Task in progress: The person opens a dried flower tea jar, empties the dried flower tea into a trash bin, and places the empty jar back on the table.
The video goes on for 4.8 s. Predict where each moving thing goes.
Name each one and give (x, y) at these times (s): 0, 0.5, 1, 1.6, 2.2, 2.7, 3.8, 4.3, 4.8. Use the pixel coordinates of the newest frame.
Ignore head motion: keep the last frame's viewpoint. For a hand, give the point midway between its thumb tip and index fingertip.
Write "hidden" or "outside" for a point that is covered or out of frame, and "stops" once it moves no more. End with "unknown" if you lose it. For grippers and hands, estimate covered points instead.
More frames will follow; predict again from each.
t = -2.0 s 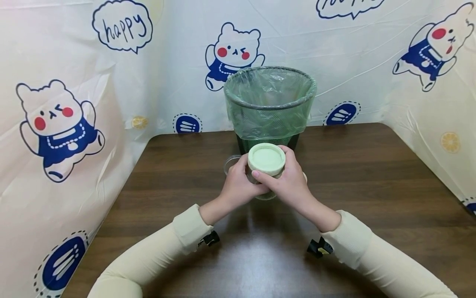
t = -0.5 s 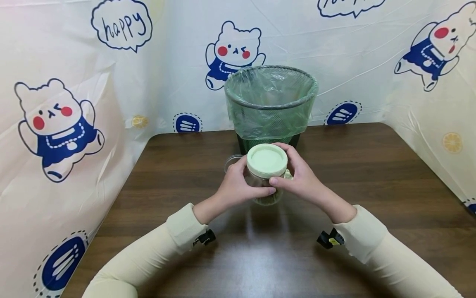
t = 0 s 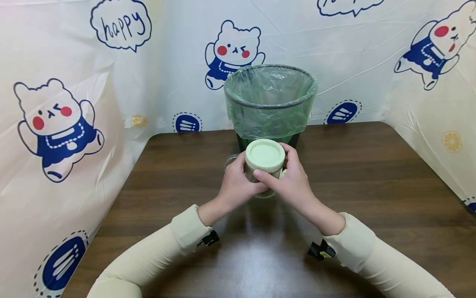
clear ribbed jar: (264, 180) (264, 182) (265, 184) (268, 192) (264, 185) (264, 183) (266, 192) (267, 193) (264, 181)
light green jar lid: (265, 155) (266, 158) (267, 160) (269, 165) (264, 159) (265, 158) (268, 166) (268, 167) (264, 155)
left hand: (259, 167) (258, 169) (261, 172) (264, 179) (260, 172) (259, 170) (263, 180) (263, 180) (260, 169)

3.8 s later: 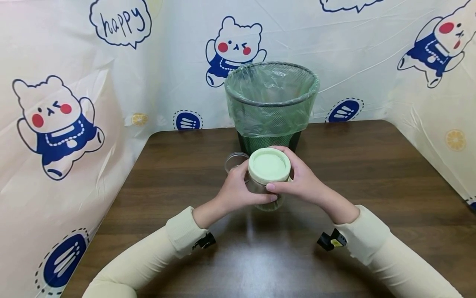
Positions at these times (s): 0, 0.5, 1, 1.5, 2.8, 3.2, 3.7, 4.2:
clear ribbed jar: (267, 191) (268, 192) (265, 180) (265, 178) (268, 184) (265, 177) stops
light green jar lid: (269, 165) (269, 165) (265, 154) (267, 152) (269, 158) (266, 152) stops
left hand: (264, 179) (264, 178) (261, 168) (261, 165) (264, 172) (262, 164) (261, 165) (263, 168)
right hand: (259, 166) (262, 165) (264, 157) (260, 155) (263, 158) (264, 152) (260, 155) (257, 156)

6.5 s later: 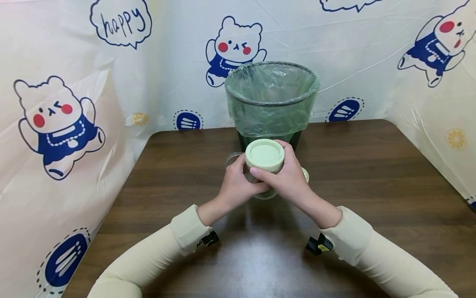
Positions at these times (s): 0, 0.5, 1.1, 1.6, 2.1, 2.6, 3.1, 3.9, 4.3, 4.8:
clear ribbed jar: (263, 180) (260, 176) (248, 168) (241, 160) (238, 157) stops
light green jar lid: (265, 155) (269, 148) (285, 146) (284, 154) (270, 172) (264, 180) (260, 181) (260, 186) stops
left hand: (260, 168) (259, 168) (245, 165) (237, 158) (234, 155) (234, 154) stops
right hand: (256, 156) (260, 149) (277, 146) (275, 155) (262, 173) (255, 184) (253, 184) (256, 191) stops

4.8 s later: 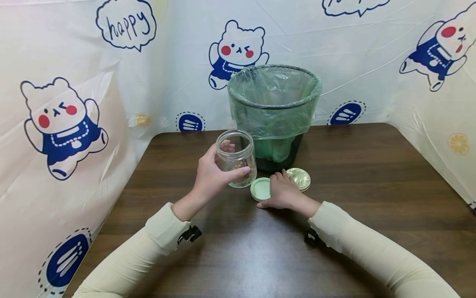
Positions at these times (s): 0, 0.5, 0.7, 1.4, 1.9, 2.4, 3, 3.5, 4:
clear ribbed jar: (237, 158) (236, 157) (234, 156) (223, 142) (212, 122) (205, 100) (201, 77) (208, 66) (218, 60)
left hand: (233, 155) (232, 153) (230, 152) (218, 138) (208, 118) (203, 94) (198, 68) (204, 61) (214, 56)
right hand: (259, 191) (260, 190) (262, 184) (288, 151) (308, 122) (320, 79) (307, 78) stops

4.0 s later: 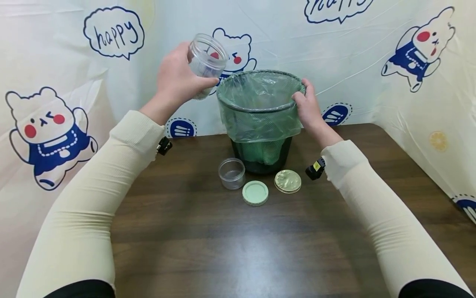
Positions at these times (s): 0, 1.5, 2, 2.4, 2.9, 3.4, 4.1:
clear ribbed jar: (205, 66) (214, 66) (217, 67) (219, 68) (221, 69) (224, 68) (226, 67)
left hand: (201, 63) (213, 63) (219, 65) (220, 67) (224, 63) (226, 63) (228, 64)

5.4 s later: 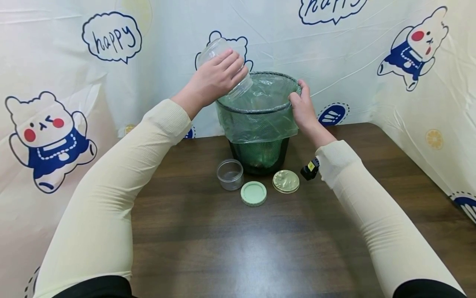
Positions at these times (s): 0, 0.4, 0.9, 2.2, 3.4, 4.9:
clear ribbed jar: (225, 70) (227, 70) (230, 70) (239, 72) (242, 76) (211, 56)

